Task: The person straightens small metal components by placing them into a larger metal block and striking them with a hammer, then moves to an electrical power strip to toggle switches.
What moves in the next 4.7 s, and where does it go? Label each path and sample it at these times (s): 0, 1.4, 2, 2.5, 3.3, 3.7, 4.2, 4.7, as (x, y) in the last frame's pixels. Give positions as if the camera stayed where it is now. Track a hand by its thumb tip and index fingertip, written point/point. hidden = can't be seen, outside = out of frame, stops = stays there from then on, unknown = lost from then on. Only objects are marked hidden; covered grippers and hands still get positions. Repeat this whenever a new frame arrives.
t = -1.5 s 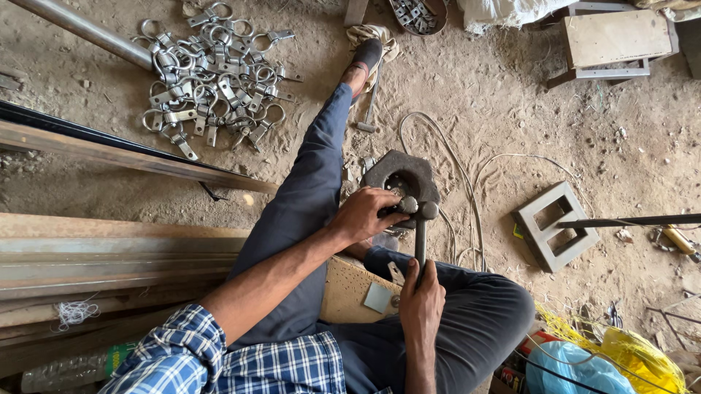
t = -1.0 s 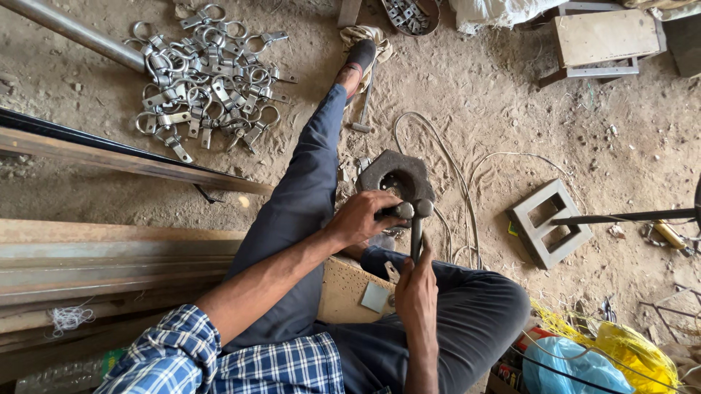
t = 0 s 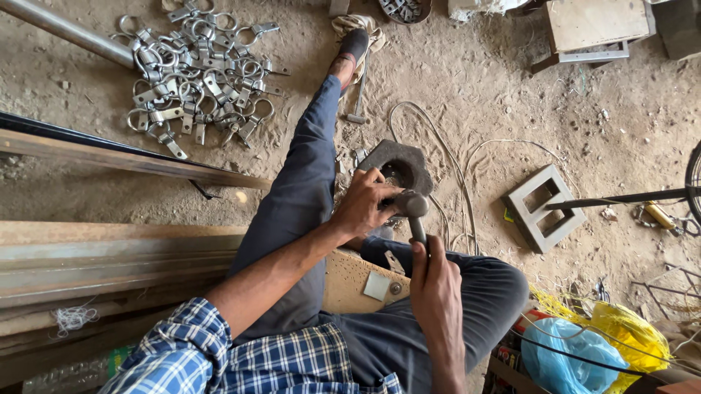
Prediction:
small sledge hammer: (416, 225) (429, 226) (424, 219) (639, 279) (429, 228) (420, 217) stops
steel punch: (390, 201) (401, 195) (394, 196) (405, 196) (400, 193) (392, 195) stops
right hand: (421, 242)/(418, 246) (426, 248)/(424, 257) (421, 240)/(425, 242) (552, 285)/(520, 277) (425, 255)/(437, 246) (413, 233)/(413, 241) stops

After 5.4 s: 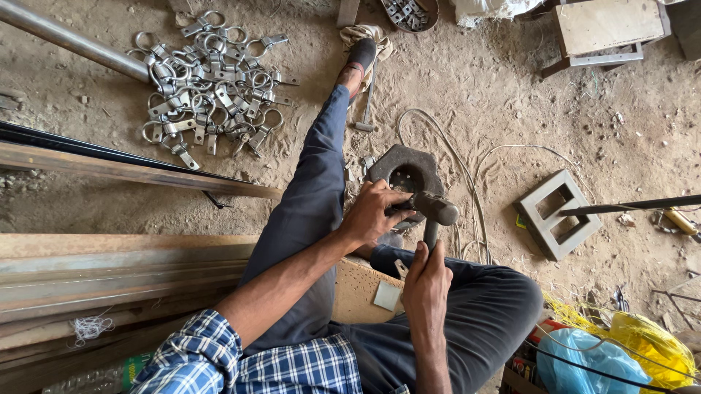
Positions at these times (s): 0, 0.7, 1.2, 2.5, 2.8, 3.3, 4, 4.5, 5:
small sledge hammer: (432, 228) (432, 228) (431, 229) (438, 227) (431, 254) (431, 245) (435, 219) (446, 233) (539, 257)
right hand: (422, 243)/(421, 254) (422, 243)/(422, 255) (423, 244)/(421, 256) (433, 255)/(437, 261) (427, 275)/(431, 286) (431, 266)/(431, 274) (438, 240)/(432, 248) (437, 255)/(430, 246) (490, 286)/(483, 286)

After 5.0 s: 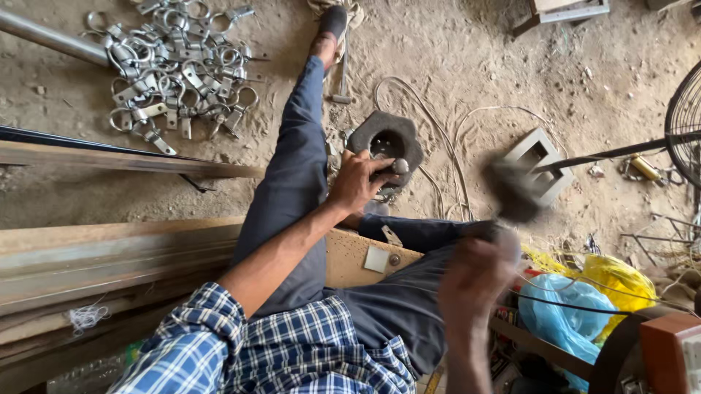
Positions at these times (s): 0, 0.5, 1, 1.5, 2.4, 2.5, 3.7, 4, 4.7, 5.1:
small sledge hammer: (510, 204) (430, 220) (437, 240) (441, 239) (438, 237) (439, 238) (437, 237) (437, 236) (434, 204) (412, 174)
steel punch: (394, 167) (388, 170) (390, 168) (379, 156) (344, 277) stops
small metal clamp: hidden hidden hidden (383, 182) (386, 172) (386, 172) (387, 162) (387, 161) (385, 166) (386, 173)
left hand: (395, 179)/(392, 162) (393, 180)/(387, 164) (395, 176)/(401, 155) (385, 163)/(387, 142) (391, 175)/(390, 166) (386, 169)/(384, 163) (393, 176)/(396, 158) (394, 174)/(403, 152) (393, 175)/(393, 139) (392, 189)/(388, 129)
right hand: (468, 236)/(462, 238) (432, 245)/(423, 254) (438, 260)/(429, 273) (443, 255)/(432, 271) (441, 256)/(429, 268) (441, 257)/(429, 269) (441, 255)/(431, 269) (440, 254)/(431, 268) (436, 230)/(435, 238) (416, 199)/(413, 208)

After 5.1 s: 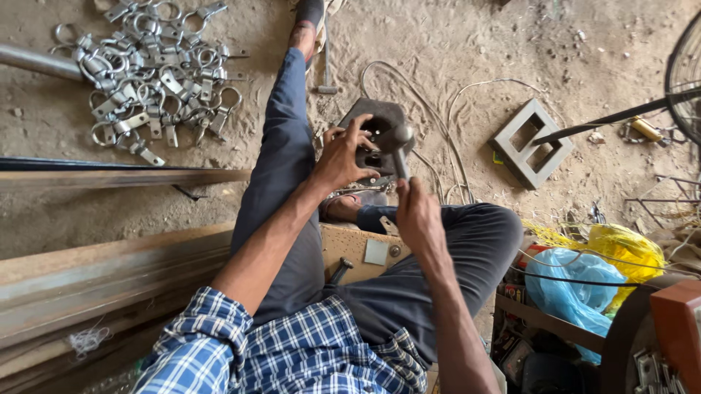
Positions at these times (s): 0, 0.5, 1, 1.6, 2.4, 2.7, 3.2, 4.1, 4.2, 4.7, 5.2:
small sledge hammer: (399, 158) (421, 136) (464, 116) (453, 130) (435, 114) (399, 164) (398, 169) (439, 216) (441, 211) (442, 212) (435, 214)
small metal clamp: (372, 160) (374, 159) (371, 160) (373, 154) (372, 157) (372, 160) (372, 163) (360, 149) (365, 152) (375, 168) (373, 172)
left hand: (381, 176)/(370, 114) (378, 176)/(370, 112) (377, 179)/(365, 112) (377, 175)/(361, 105) (379, 178)/(352, 105) (383, 176)/(348, 105) (381, 182)/(348, 110) (370, 156)/(355, 136) (376, 160)/(368, 150) (380, 183)/(380, 158) (373, 188)/(374, 162)
right hand: (405, 183)/(404, 193) (421, 174)/(420, 177) (453, 165)/(444, 176) (428, 172)/(418, 180) (437, 164)/(435, 172) (402, 189)/(405, 199) (411, 190)/(406, 199) (444, 226)/(428, 242) (446, 225)/(430, 241) (446, 224)/(431, 239) (438, 226)/(425, 243)

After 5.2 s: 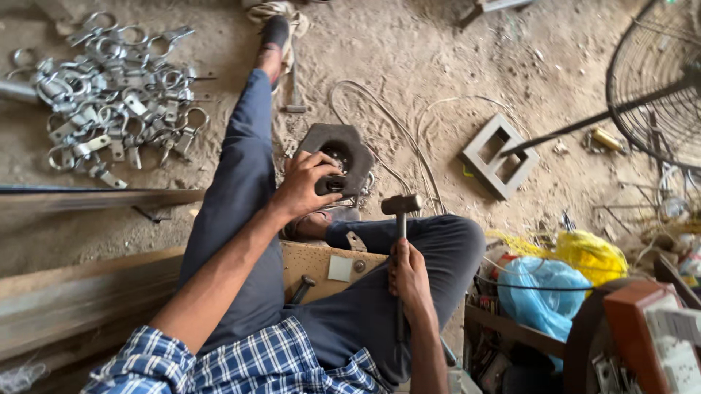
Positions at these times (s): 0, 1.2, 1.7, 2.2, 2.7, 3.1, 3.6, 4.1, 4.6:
small sledge hammer: (401, 227) (417, 218) (417, 223) (418, 227) (415, 226) (414, 227) (414, 226) (413, 228) (412, 220)
steel punch: (301, 289) (324, 255) (309, 208) (317, 211) (312, 211) (313, 211) (312, 210) (312, 212) (317, 161)
left hand: (339, 201)/(340, 175) (325, 264)/(318, 239) (319, 204)/(317, 186) (324, 210)/(320, 198) (323, 211)/(319, 201) (324, 212)/(321, 202) (323, 212)/(320, 202) (325, 214)/(320, 201) (332, 175)/(328, 158)
right hand: (404, 239)/(392, 256) (419, 230)/(403, 246) (420, 237)/(404, 251) (420, 238)/(404, 254) (418, 238)/(403, 254) (417, 239)/(401, 255) (417, 238)/(402, 254) (416, 239)/(401, 256) (414, 232)/(399, 248)

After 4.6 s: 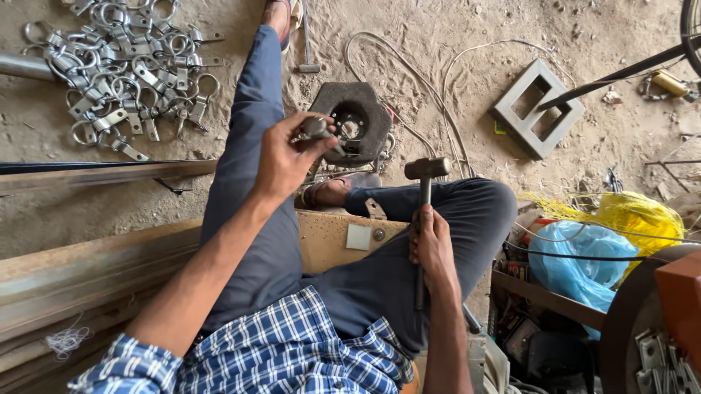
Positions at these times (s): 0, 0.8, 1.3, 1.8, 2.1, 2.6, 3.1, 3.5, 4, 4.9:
small sledge hammer: (426, 192) (418, 187) (395, 166) (560, 144) (394, 159) (588, 199) (460, 129) (393, 163) (401, 160) (422, 212)
steel punch: (314, 131) (356, 141) (357, 147) (360, 144) (352, 149) (354, 141) (346, 141) (349, 142) (349, 141) (324, 142)
left hand: (336, 146)/(331, 128) (372, 153)/(358, 130) (376, 158)/(363, 133) (376, 159)/(361, 132) (369, 157)/(361, 135) (367, 155)/(355, 133) (361, 156)/(350, 134) (363, 158)/(352, 137) (360, 157)/(347, 133) (289, 99)/(297, 137)
right hand: (428, 205)/(412, 222) (418, 201)/(407, 221) (396, 197)/(397, 212) (489, 204)/(471, 206) (398, 192)/(407, 192) (455, 199)/(448, 217) (417, 189)/(425, 178) (393, 197)/(396, 213) (391, 191)/(387, 194) (421, 233)/(407, 245)

